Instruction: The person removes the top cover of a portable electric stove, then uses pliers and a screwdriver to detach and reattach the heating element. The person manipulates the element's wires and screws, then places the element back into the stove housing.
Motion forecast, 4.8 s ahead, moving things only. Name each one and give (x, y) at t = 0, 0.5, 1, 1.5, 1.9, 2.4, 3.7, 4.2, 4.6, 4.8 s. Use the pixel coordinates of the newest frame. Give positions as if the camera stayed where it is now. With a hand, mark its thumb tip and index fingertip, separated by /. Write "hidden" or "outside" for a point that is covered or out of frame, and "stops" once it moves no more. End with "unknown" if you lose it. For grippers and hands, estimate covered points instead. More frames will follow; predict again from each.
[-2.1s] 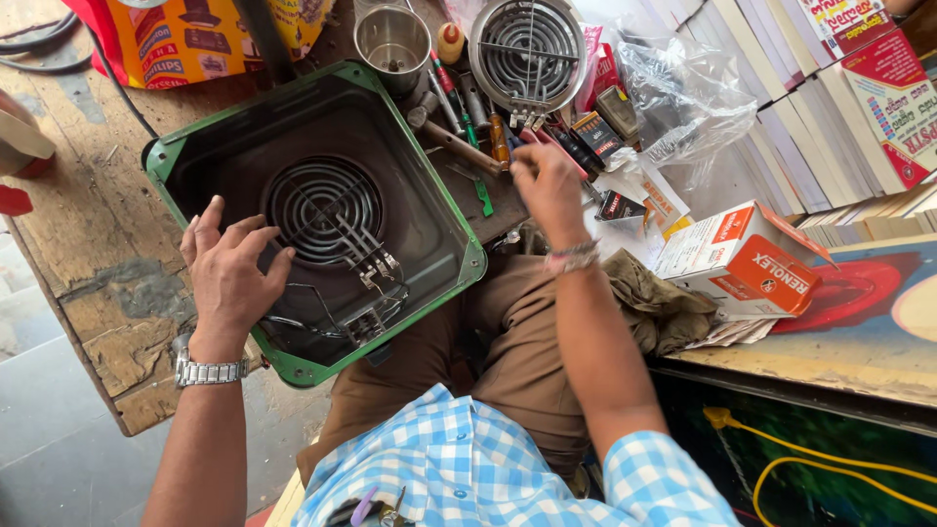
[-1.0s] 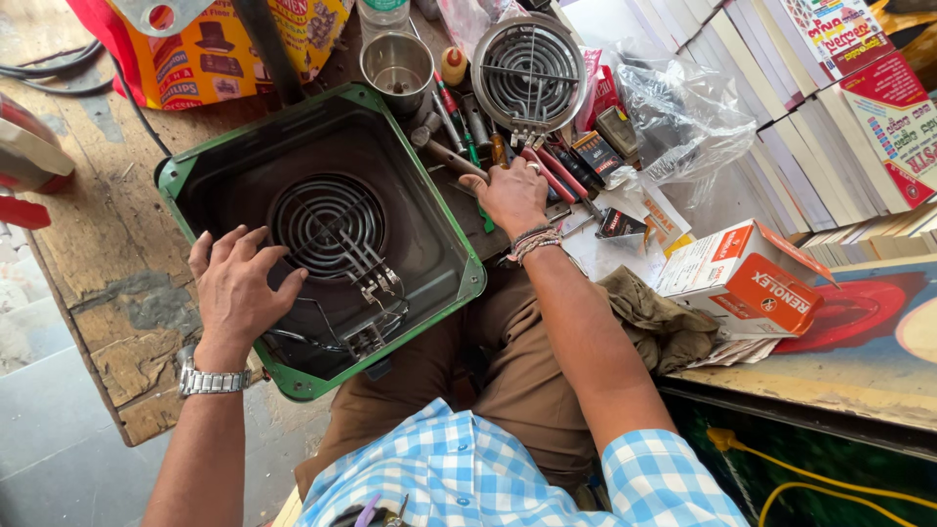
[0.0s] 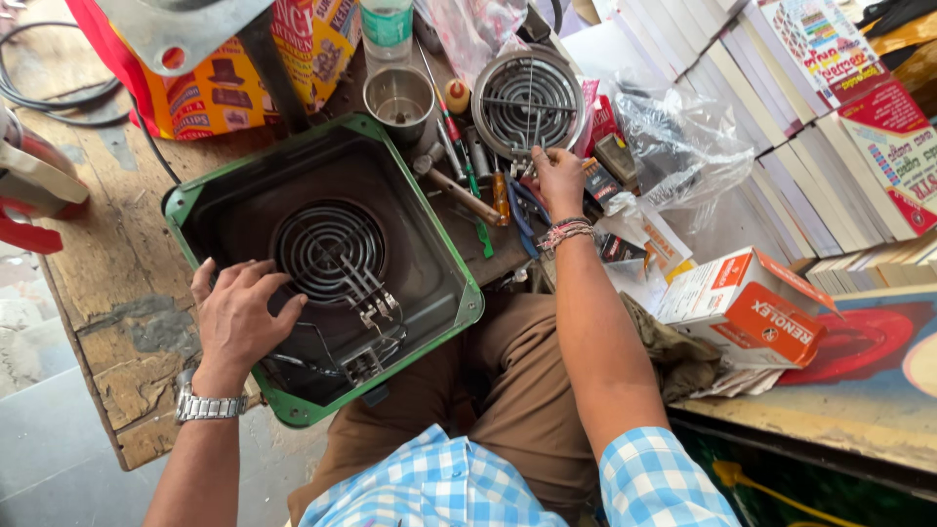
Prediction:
round heating coil with chrome rim: (527, 102) (524, 127) (346, 221) (295, 200) (268, 173) (265, 139) (273, 144) (266, 138) (275, 133) (278, 135)
red-handled pliers: (550, 197) (550, 197) (550, 197) (539, 179) (571, 190) (441, 316) (428, 319) (421, 306) (422, 295) (422, 290)
left hand: (302, 299)/(284, 281) (339, 263)/(331, 241) (320, 247)/(326, 223) (278, 238)/(286, 214) (264, 219)/(257, 186) (249, 178)/(244, 146) (247, 173)/(241, 147) (258, 164)/(252, 143) (265, 158)/(258, 135) (267, 157)/(259, 135)
right hand: (529, 142)/(536, 155) (537, 151)/(533, 158) (469, 248)/(464, 237) (551, 199)/(566, 186) (583, 198)/(576, 205) (463, 339)/(450, 323) (441, 354)/(438, 331) (438, 339)/(442, 317) (445, 338)/(444, 295) (461, 333)/(434, 274)

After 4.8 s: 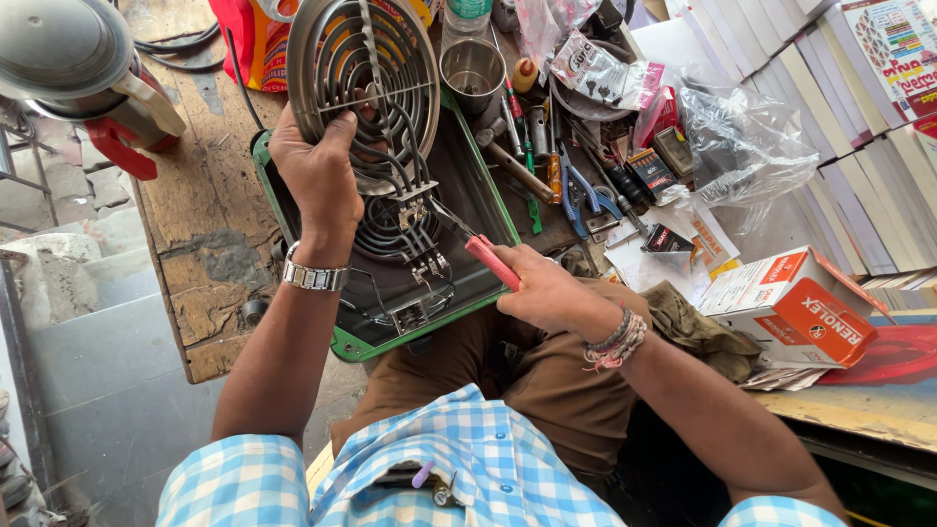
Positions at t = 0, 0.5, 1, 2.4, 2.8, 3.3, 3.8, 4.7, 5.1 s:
round heating coil with chrome rim: (366, 88) (394, 103) (369, 97) (376, 97) (394, 106) (381, 102) (367, 102) (382, 112) (384, 111)
red-handled pliers: (480, 249) (480, 254) (495, 255) (476, 251) (476, 256) (492, 262) (486, 274) (491, 270) (495, 271)
left hand: (350, 110)/(347, 87) (378, 119)/(379, 104) (344, 118)/(343, 98) (360, 115)/(358, 95) (375, 121)/(375, 107) (357, 122)/(353, 103) (333, 127)/(334, 109) (345, 129)/(347, 112) (346, 129)/(345, 110)
right hand: (503, 301)/(482, 244) (511, 300)/(483, 242) (525, 308)/(497, 254) (500, 300)/(474, 241) (509, 304)/(477, 242) (526, 313)/(496, 259) (487, 323)/(478, 290) (493, 315)/(497, 307) (503, 317)/(499, 302)

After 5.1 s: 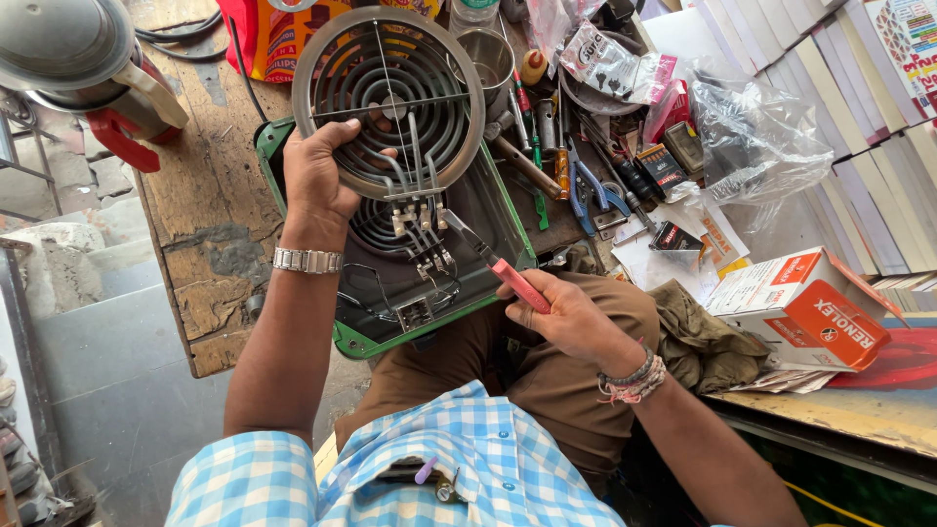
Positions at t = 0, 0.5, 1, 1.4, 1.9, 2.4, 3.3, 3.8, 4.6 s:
round heating coil with chrome rim: (389, 104) (370, 90) (367, 88) (369, 91) (368, 92) (378, 94) (392, 90) (405, 97) (383, 119)
red-handled pliers: (501, 268) (472, 278) (478, 277) (481, 275) (479, 275) (478, 287) (489, 252) (488, 248) (568, 233)
left hand: (351, 121)/(350, 102) (342, 118)/(334, 100) (339, 115)/(331, 94) (342, 119)/(331, 98) (344, 123)/(332, 100) (348, 123)/(338, 102) (381, 110)/(377, 95) (389, 112)/(386, 94) (354, 136)/(349, 113)
right hand: (508, 314)/(504, 299) (477, 319)/(469, 310) (470, 318)/(468, 305) (471, 317)/(473, 310) (472, 315)/(470, 307) (477, 328)/(476, 316) (494, 297)/(490, 248) (519, 293)/(491, 236) (563, 274)/(560, 249)

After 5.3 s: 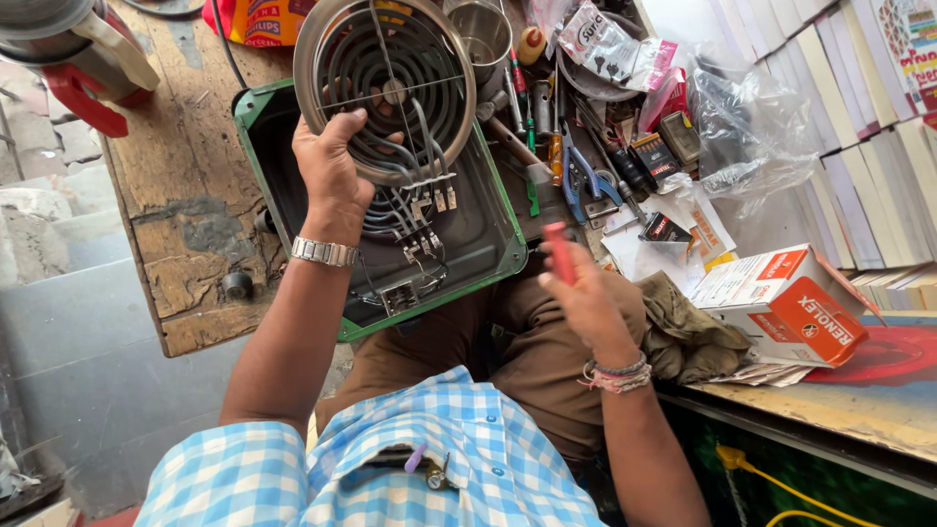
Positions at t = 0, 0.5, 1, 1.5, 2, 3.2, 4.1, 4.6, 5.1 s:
round heating coil with chrome rim: (385, 88) (390, 71) (395, 72) (405, 78) (353, 94) (364, 147) (421, 130) (401, 119) (405, 120)
red-handled pliers: (553, 231) (497, 241) (486, 242) (489, 245) (509, 254) (600, 163) stops
left hand: (359, 111)/(349, 85) (370, 95)/(365, 69) (374, 98)/(369, 78) (382, 106)/(377, 83) (332, 118)/(320, 89) (325, 145)/(333, 136) (386, 174)/(382, 152) (372, 169)/(363, 143) (376, 170)/(365, 144)
right hand: (544, 276)/(549, 245) (508, 292)/(504, 242) (509, 296)/(495, 236) (509, 289)/(489, 244) (527, 300)/(515, 257) (402, 229)/(399, 187) (507, 195)/(486, 177) (514, 184)/(504, 179) (487, 206)/(480, 181)

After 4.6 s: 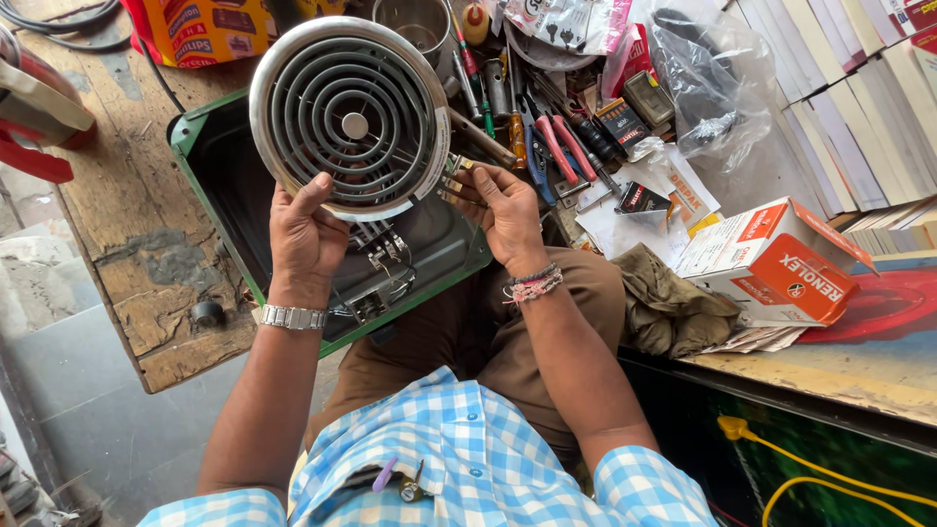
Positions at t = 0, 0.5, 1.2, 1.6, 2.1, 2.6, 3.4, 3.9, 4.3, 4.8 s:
round heating coil with chrome rim: (351, 122) (354, 122) (336, 137) (349, 145) (372, 150) (378, 149) (374, 149) (368, 148) (373, 153) (366, 172)
orange-handled screwdriver: (517, 132) (517, 132) (517, 132) (517, 132) (514, 113) (526, 127) (527, 139) (571, 138) (577, 147) (565, 171)
left hand: (326, 178)/(315, 153) (329, 179)/(316, 153) (308, 182)/(303, 163) (328, 189)/(319, 175) (349, 194)/(348, 181) (355, 193)/(351, 179) (352, 188)/(351, 174) (349, 193)/(342, 171) (348, 191)/(348, 176) (351, 216)/(373, 225)
right hand: (481, 172)/(471, 167) (455, 199)/(445, 174) (491, 184)/(483, 168) (526, 151)/(525, 130) (530, 157)/(522, 138) (543, 164)/(555, 134) (567, 135)/(569, 95) (581, 145)/(656, 106) (594, 147)/(679, 121) (589, 180)/(640, 163)

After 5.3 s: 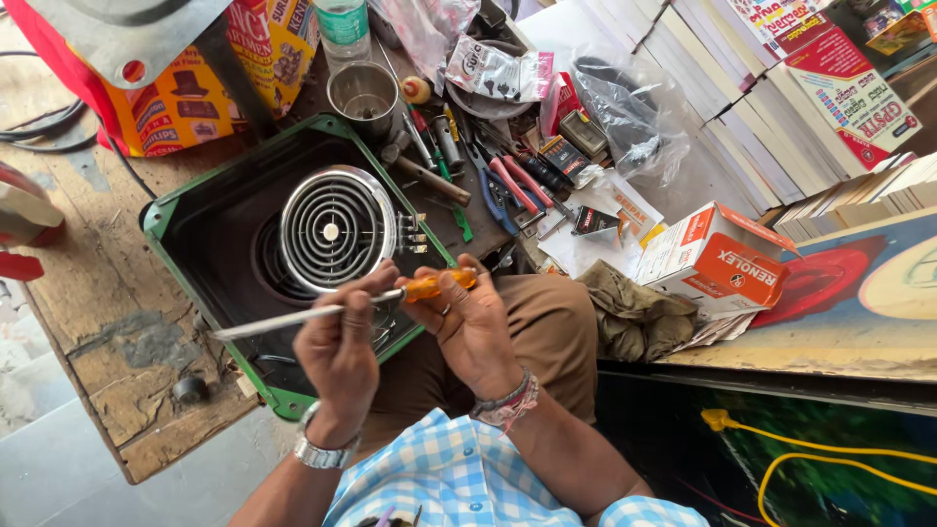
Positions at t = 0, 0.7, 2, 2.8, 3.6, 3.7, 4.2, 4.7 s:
orange-handled screwdriver: (416, 288) (475, 261) (464, 206) (393, 179) (335, 229) (348, 223) (328, 237) (306, 226)
left hand: (352, 296)/(364, 276) (385, 323)/(399, 288) (423, 246)/(425, 233) (426, 223)/(423, 218) (397, 205)/(404, 182) (399, 209)/(402, 187) (398, 221)/(403, 199) (405, 223)/(406, 203)
right hand: (457, 274)/(463, 256) (496, 256)/(534, 197) (453, 220)/(464, 160) (379, 203)/(366, 133) (324, 236)/(327, 206) (321, 226)/(329, 212) (281, 239)/(299, 223) (274, 229)/(282, 197)

